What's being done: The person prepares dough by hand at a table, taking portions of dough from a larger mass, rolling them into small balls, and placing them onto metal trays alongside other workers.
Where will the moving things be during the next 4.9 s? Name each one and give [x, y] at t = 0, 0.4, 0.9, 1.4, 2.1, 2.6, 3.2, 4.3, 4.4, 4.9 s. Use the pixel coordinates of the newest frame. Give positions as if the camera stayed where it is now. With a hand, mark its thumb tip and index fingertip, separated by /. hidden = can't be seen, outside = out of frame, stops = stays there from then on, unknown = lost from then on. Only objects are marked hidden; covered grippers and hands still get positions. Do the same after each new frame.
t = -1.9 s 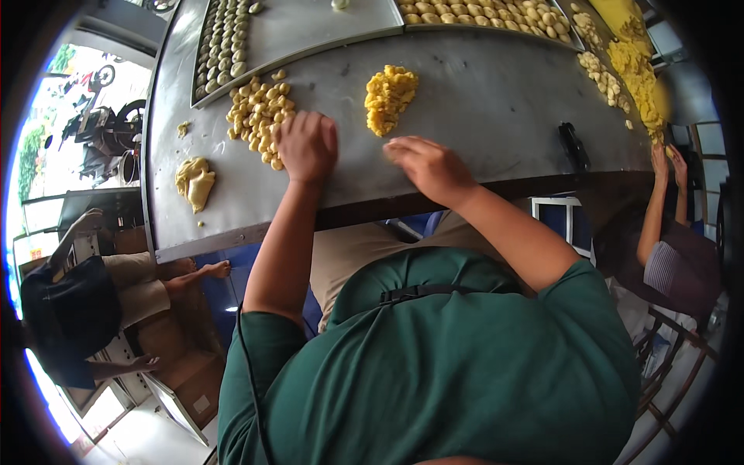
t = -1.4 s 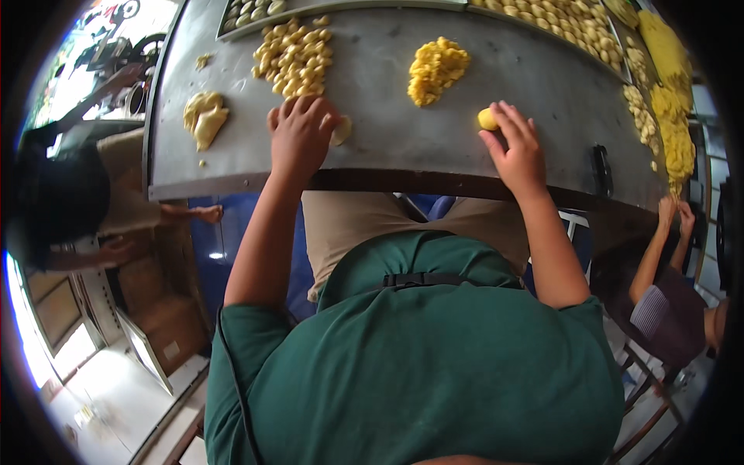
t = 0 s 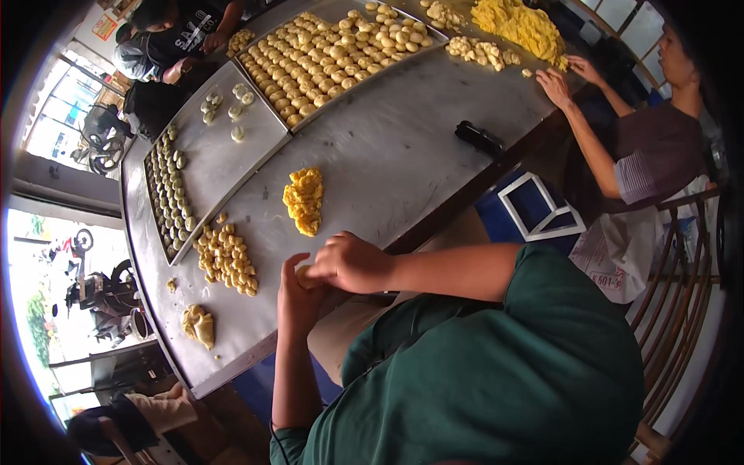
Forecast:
pale dough piece: [306, 278] [305, 280] [304, 281] [289, 288] [288, 275] hidden hidden [292, 287] [292, 287] [255, 205]
left hand: [329, 279]/[310, 266] [328, 278]/[310, 270] [326, 279]/[311, 269] [303, 270]/[293, 243] [251, 272]/[255, 243] [276, 267]/[247, 252] [280, 268]/[258, 250] [278, 259]/[269, 241] [280, 257]/[271, 240] [266, 283]/[258, 269]
right hand: [325, 285]/[315, 281] [318, 285]/[309, 282] [311, 282]/[303, 272] [297, 255]/[302, 274] [302, 281]/[298, 264] [309, 176]/[311, 173] [334, 217]/[326, 208] [342, 215]/[339, 209] [344, 213]/[340, 207] [351, 208]/[344, 201]

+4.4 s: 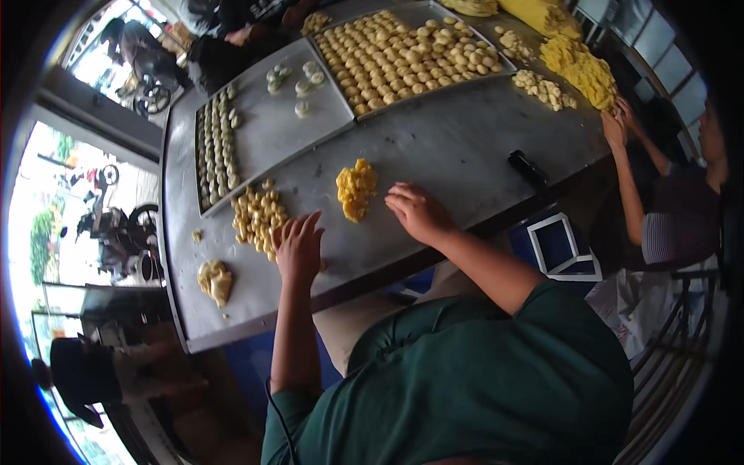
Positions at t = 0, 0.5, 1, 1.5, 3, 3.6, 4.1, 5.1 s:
pale dough piece: [322, 265] [315, 178] hidden hidden hidden hidden hidden hidden
pale dough piece: hidden hidden [271, 251] hidden hidden hidden [322, 259] [321, 260]
yellow filling ball: hidden [393, 204] [380, 183] [401, 196] [392, 188] [365, 211] [385, 191] [379, 194]
left hand: [317, 235]/[312, 217] [304, 254]/[301, 239] [281, 243]/[268, 242] [331, 247]/[327, 242] [322, 198]/[316, 208] [340, 213]/[330, 202] [317, 267]/[314, 263] [308, 256]/[304, 257]
right hand: [389, 208]/[387, 201] [397, 205]/[391, 196] [380, 185]/[371, 175] [402, 202]/[392, 189] [389, 197]/[389, 178] [369, 218]/[362, 201] [382, 203]/[375, 181] [380, 207]/[372, 189]

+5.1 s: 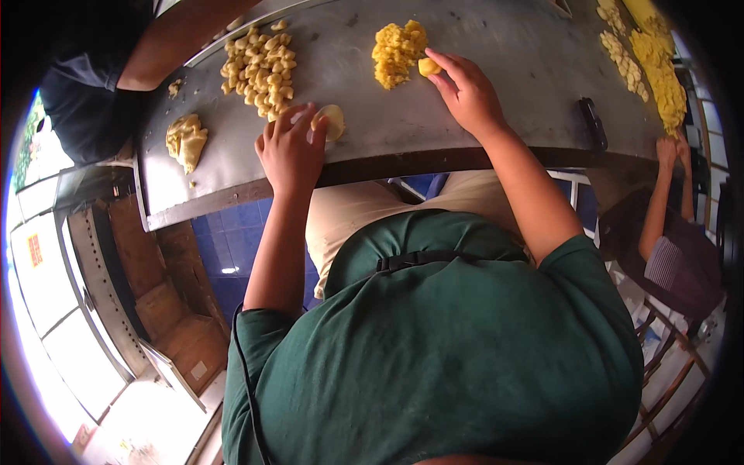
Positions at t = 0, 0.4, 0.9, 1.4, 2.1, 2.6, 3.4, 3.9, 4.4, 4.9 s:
pale dough piece: [330, 122] [331, 106] [343, 140] [355, 129] [360, 134] [356, 123] [356, 107] hidden hidden hidden
yellow filling ball: [429, 66] [407, 71] [345, 135] hidden hidden hidden hidden hidden hidden hidden
left hand: [315, 114]/[308, 115] [308, 102]/[319, 94] [365, 145]/[358, 131] [381, 140]/[369, 111] [379, 145]/[364, 125] [386, 127]/[373, 116] [338, 79]/[321, 56] [326, 102]/[303, 67] [323, 102]/[311, 69] [325, 100]/[319, 70]
right hand: [425, 81]/[423, 57] [406, 88]/[410, 63] [367, 149]/[357, 139] [365, 134]/[358, 121] [373, 138]/[358, 133] [379, 88]/[375, 83] [366, 113]/[360, 102] [418, 52]/[418, 44] [414, 91]/[408, 71] [413, 88]/[402, 70]

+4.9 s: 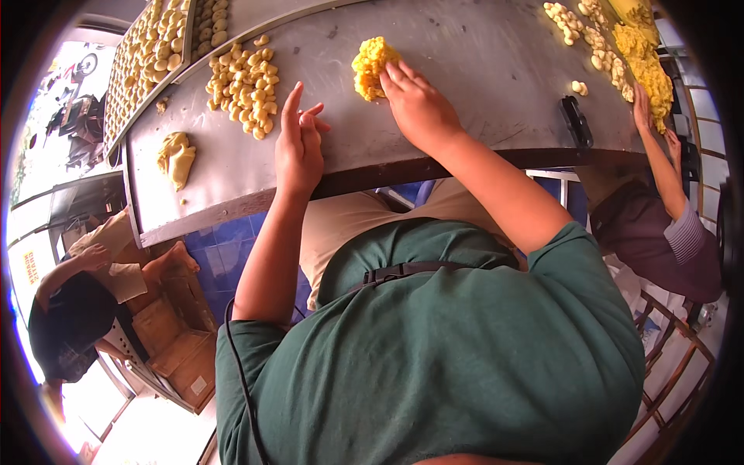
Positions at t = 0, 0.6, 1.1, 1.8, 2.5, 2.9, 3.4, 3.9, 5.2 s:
pale dough piece: hidden hidden hidden hidden [269, 119] hidden hidden hidden [312, 128]
yellow filling ball: hidden hidden [432, 83] [435, 84] [434, 84] [433, 85] [408, 89] [383, 95] [401, 88]
left hand: [305, 117]/[298, 87] [306, 115]/[307, 87] [316, 109]/[311, 93] [239, 126]/[224, 112] [273, 120]/[262, 112] [311, 134]/[305, 119] [313, 131]/[307, 126] [333, 65]/[321, 77] [290, 124]/[302, 116]
right hand: [391, 98]/[380, 81] [412, 70]/[402, 49] [420, 91]/[426, 70] [427, 87]/[430, 70] unknown

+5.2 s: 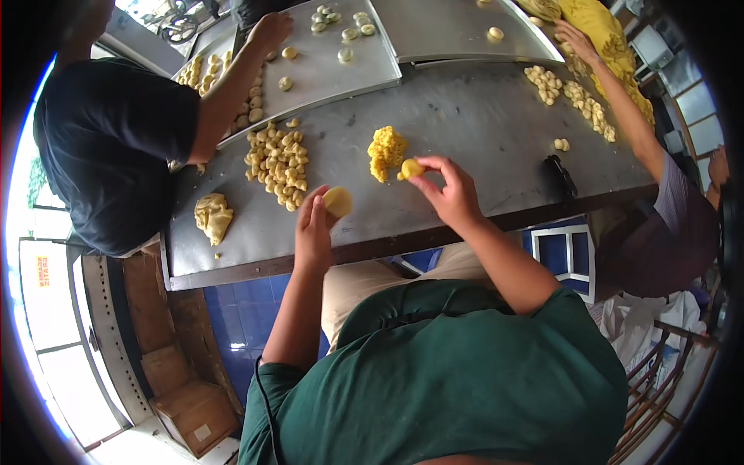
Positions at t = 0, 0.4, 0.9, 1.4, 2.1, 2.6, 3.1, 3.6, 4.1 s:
pale dough piece: [337, 201] [369, 220] [370, 220] [372, 211] [377, 210] [353, 194] [361, 197] [339, 219] [327, 230]
yellow filling ball: [412, 169] [370, 218] hidden hidden hidden hidden hidden hidden hidden
left hand: [320, 196]/[330, 190] [372, 216]/[367, 200] [381, 232]/[370, 208] [387, 228]/[376, 206] [389, 222]/[377, 203] [361, 187]/[339, 151] [345, 177]/[339, 153] [342, 193]/[337, 168] [333, 225]/[324, 208]
right hand: [411, 183]/[413, 163] [381, 225]/[376, 208] [381, 229]/[368, 222] [382, 223]/[371, 213] [375, 215]/[372, 178] [375, 188]/[358, 194] [368, 211]/[369, 192] [424, 159]/[426, 139] [415, 168]/[413, 155]

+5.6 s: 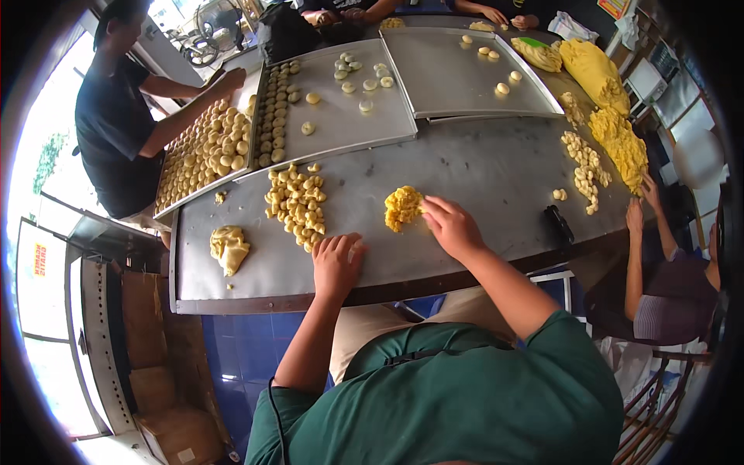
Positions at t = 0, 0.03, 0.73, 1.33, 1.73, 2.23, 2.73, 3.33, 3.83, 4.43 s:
pale dough piece: hidden hidden hidden hidden [352, 245] [347, 245] [342, 244] [345, 242] [346, 241] [398, 239]
yellow filling ball: [429, 214] [429, 214] hidden hidden [444, 218] [407, 235] hidden hidden hidden [404, 242]
left hand: [363, 250]/[358, 242] [364, 250]/[358, 242] [363, 247]/[362, 235] [352, 240]/[348, 230] [358, 214]/[351, 218] [360, 192]/[354, 196] [341, 242]/[329, 238] [343, 239]/[334, 231] [338, 237]/[330, 235] [357, 227]/[392, 225]
right hand: [424, 227]/[419, 215] [427, 227]/[423, 214] [432, 224]/[428, 211] [421, 228]/[415, 214] [435, 228]/[437, 204] [413, 241]/[408, 222] [426, 199]/[422, 185] [412, 234]/[403, 221] [413, 229]/[404, 212] [415, 244]/[415, 234]

